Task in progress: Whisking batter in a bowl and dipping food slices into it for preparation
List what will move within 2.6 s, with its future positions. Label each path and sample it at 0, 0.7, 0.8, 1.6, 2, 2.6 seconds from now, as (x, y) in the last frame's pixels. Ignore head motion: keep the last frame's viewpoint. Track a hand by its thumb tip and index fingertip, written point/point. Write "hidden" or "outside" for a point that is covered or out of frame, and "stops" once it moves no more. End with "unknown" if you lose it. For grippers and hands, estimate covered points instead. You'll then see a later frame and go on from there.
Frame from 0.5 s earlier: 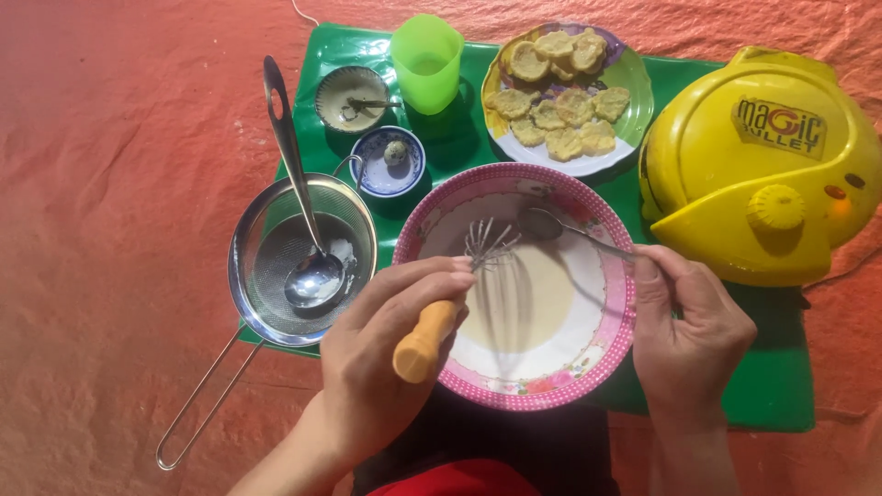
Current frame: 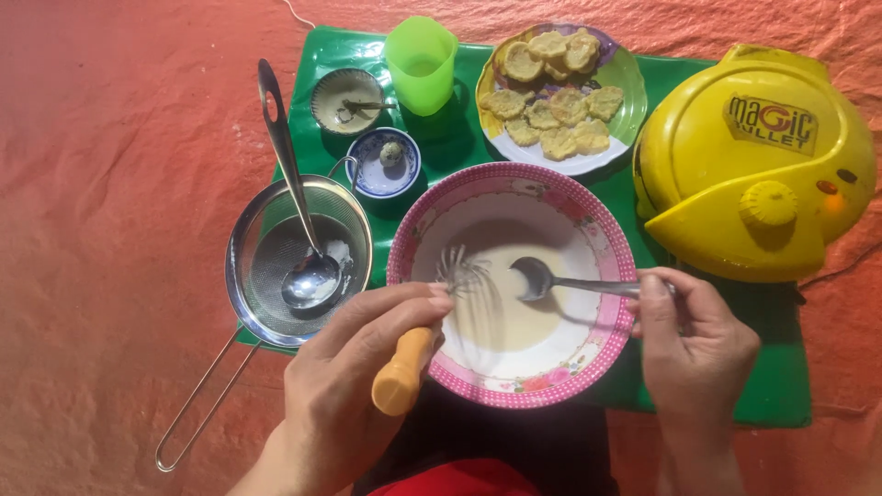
wire whisk with wooden handle: (429, 327) (426, 277) (411, 286) (390, 309) (412, 314) (422, 356)
small metal spoon: (590, 285) (596, 249) (606, 261) (613, 259) (592, 280) (603, 295)
left hand: (436, 333)/(440, 308) (434, 292)/(434, 265) (420, 298)/(419, 270) (409, 316)/(401, 292) (415, 326)/(415, 302) (412, 416)/(423, 368)
right hand: (652, 278)/(645, 271) (656, 254)/(652, 245) (672, 258)/(666, 252) (683, 266)/(675, 259) (656, 279)/(649, 273) (670, 312)/(666, 302)

